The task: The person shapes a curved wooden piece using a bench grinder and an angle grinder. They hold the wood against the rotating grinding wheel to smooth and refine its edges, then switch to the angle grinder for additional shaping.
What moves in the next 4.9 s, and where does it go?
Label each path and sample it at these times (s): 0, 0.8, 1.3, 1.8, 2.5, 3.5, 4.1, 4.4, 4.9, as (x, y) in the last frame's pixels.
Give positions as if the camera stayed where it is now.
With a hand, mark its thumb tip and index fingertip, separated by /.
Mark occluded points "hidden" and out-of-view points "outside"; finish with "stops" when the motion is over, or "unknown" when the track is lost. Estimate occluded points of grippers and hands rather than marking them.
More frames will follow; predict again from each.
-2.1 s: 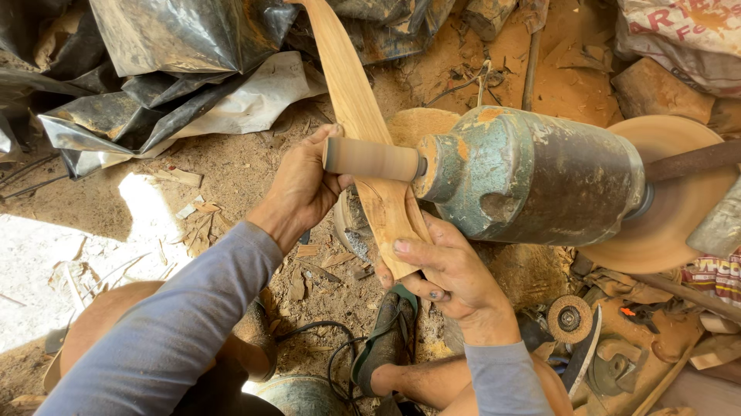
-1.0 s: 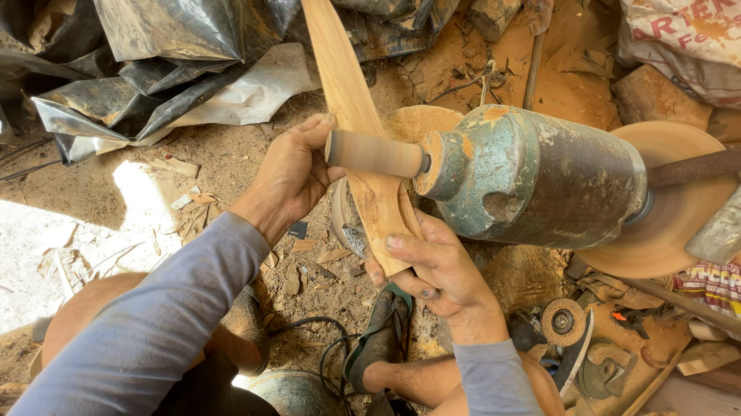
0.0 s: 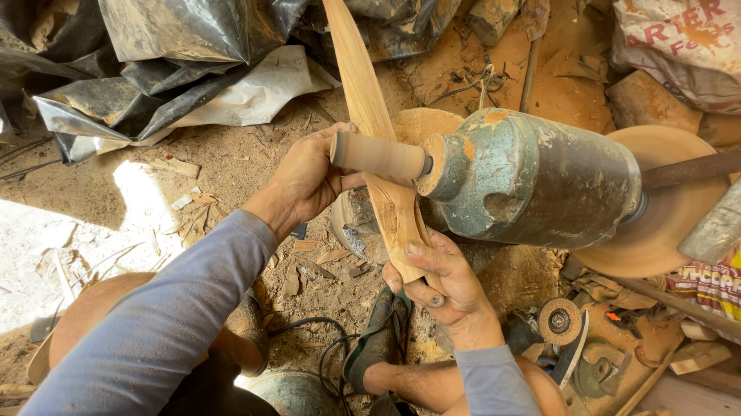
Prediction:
curved wooden piece: (372, 125) (371, 126) (364, 126) (350, 130) (366, 124) (352, 121) (355, 124) (361, 133) (362, 131)
left hand: (348, 133)/(357, 134) (347, 108)/(361, 118) (333, 119)/(353, 123) (330, 138)/(347, 143) (343, 118)/(359, 127) (323, 113)/(339, 120) (326, 121)/(345, 123) (339, 149)/(357, 138) (342, 149)/(362, 142)
right hand: (414, 244)/(388, 234) (413, 239)/(388, 227) (408, 242)/(381, 234) (377, 262)/(357, 248) (393, 240)/(382, 201) (381, 237)/(364, 201) (385, 238)/(369, 197) (382, 260)/(371, 223) (384, 256)/(372, 218)

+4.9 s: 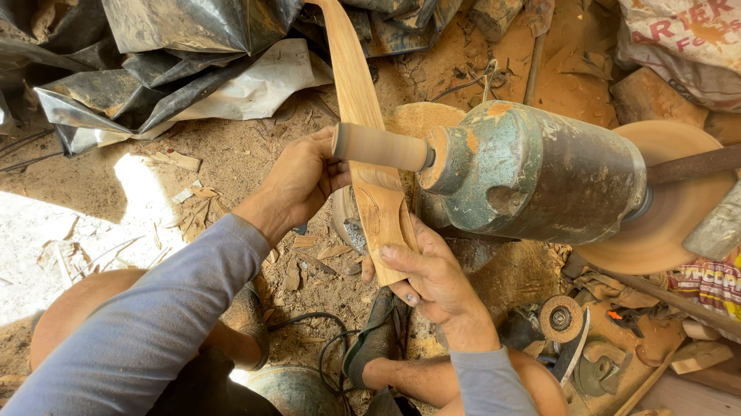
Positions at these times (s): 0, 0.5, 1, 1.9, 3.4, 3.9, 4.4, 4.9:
curved wooden piece: (364, 121) (365, 112) (366, 113) (364, 118) (363, 116) (375, 170) (366, 117) (363, 116)
left hand: (344, 140)/(363, 134) (337, 107)/(350, 114) (337, 108)/(356, 112) (336, 113)/(354, 120) (333, 94)/(346, 98) (338, 141)/(359, 136) (334, 95)/(347, 99) (337, 89)/(345, 93)
right hand: (385, 248)/(373, 210) (386, 226)/(371, 190) (393, 228)/(375, 187) (403, 236)/(379, 203) (367, 204)/(356, 184) (372, 252)/(363, 221) (370, 208)/(359, 188) (367, 206)/(356, 190)

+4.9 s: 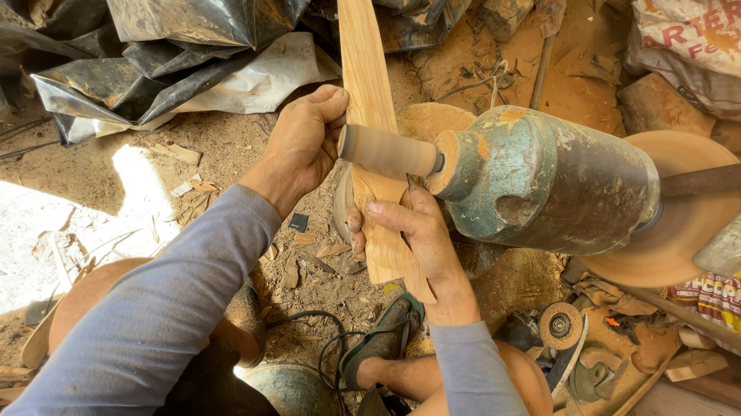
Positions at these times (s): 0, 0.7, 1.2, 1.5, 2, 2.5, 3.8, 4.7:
curved wooden piece: (372, 113) (366, 127) (365, 106) (368, 109) (366, 133) (371, 124) (308, 135) (329, 108)
left hand: (345, 85)/(354, 89) (335, 110)/(347, 118) (337, 85)/(346, 95) (340, 85)/(343, 96) (335, 108)/(344, 116) (345, 110)/(353, 116) (286, 106)/(302, 111) (312, 81)/(324, 92)
right hand: (374, 207)/(362, 189) (392, 238)/(367, 203) (398, 202)/(373, 173) (400, 206)/(375, 175) (393, 228)/(369, 205) (376, 244)/(357, 219) (326, 243)/(314, 211) (342, 205)/(330, 185)

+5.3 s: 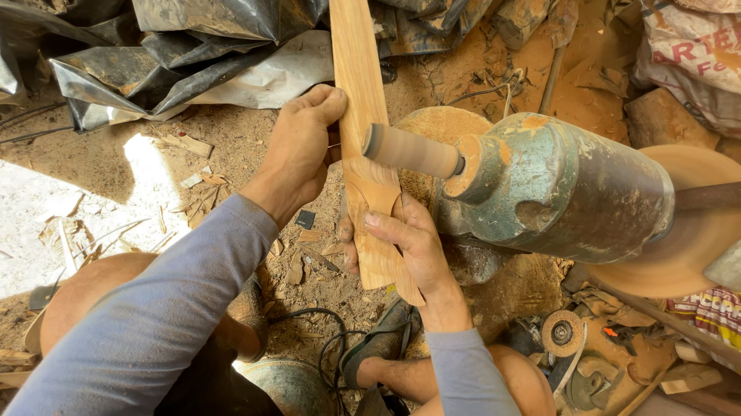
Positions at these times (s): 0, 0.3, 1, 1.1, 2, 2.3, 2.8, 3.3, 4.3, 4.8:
curved wooden piece: (364, 118) (365, 112) (390, 118) (394, 125) (397, 158) (407, 128) (413, 160) (400, 252) (373, 353) (392, 294)
left hand: (341, 91)/(357, 100) (344, 90)/(359, 97) (365, 98)/(373, 109) (366, 107)/(376, 115) (365, 93)/(381, 91) (378, 80)/(390, 75) (381, 94)/(397, 89) (380, 188)/(402, 182) (348, 336)/(371, 327) (361, 240)/(384, 231)
right hand: (371, 217)/(357, 198) (372, 211)/(359, 192) (400, 223)/(384, 201) (408, 223)/(386, 202) (387, 214)/(373, 187) (405, 213)/(388, 176) (402, 227)/(393, 192) (377, 349)/(377, 302) outside outside/(365, 363)

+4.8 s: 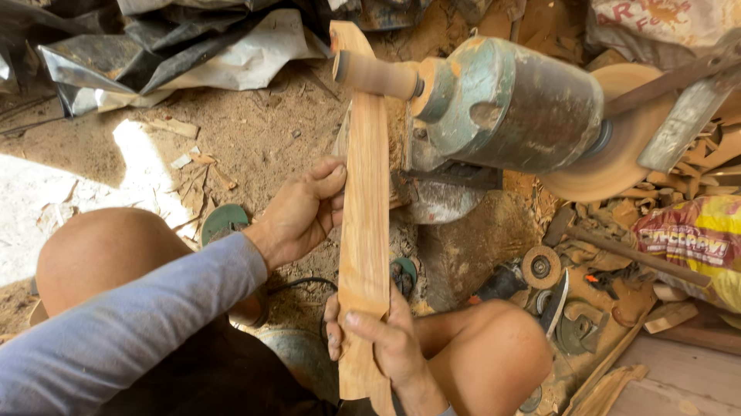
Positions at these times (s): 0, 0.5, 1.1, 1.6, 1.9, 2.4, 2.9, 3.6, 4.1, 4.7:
curved wooden piece: (367, 214) (382, 126) (377, 67) (375, 129) (371, 178) (364, 263) (372, 161) (385, 80) (385, 100) (379, 184)
left hand: (337, 172)/(357, 165) (355, 73)/(372, 74) (353, 35)/(364, 32) (351, 97)/(368, 87) (348, 146)/(364, 141) (343, 246)/(361, 242) (353, 126)/(366, 117) (360, 59)/(383, 59) (367, 79)/(385, 78) (356, 176)/(372, 163)
right hand: (352, 315)/(348, 278) (370, 176)/(363, 155) (366, 127)/(355, 111) (361, 204)/(360, 173) (354, 264)/(350, 238) (355, 360)/(346, 318) (366, 244)/(359, 221) (381, 150)/(371, 137) (378, 173)/(370, 154) (370, 285)/(364, 250)

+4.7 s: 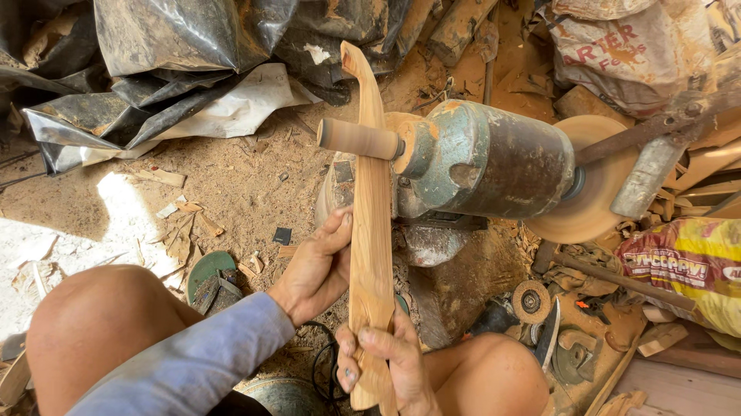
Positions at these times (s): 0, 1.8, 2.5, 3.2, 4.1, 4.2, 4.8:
curved wooden piece: (372, 229) (372, 288) (379, 232) (376, 131) (363, 240) (354, 262) (269, 385)
left hand: (349, 221)/(364, 207) (347, 275)/(366, 261) (359, 206)/(376, 189) (359, 104)/(369, 95) (335, 191)/(351, 187) (329, 196)/(341, 192) (364, 337)/(357, 312)
right hand: (367, 333)/(359, 294) (363, 410)/(358, 353) (376, 343)/(367, 309) (375, 208)/(366, 191) (351, 349)/(347, 305) (346, 365)/(342, 316) (522, 381)/(504, 362)

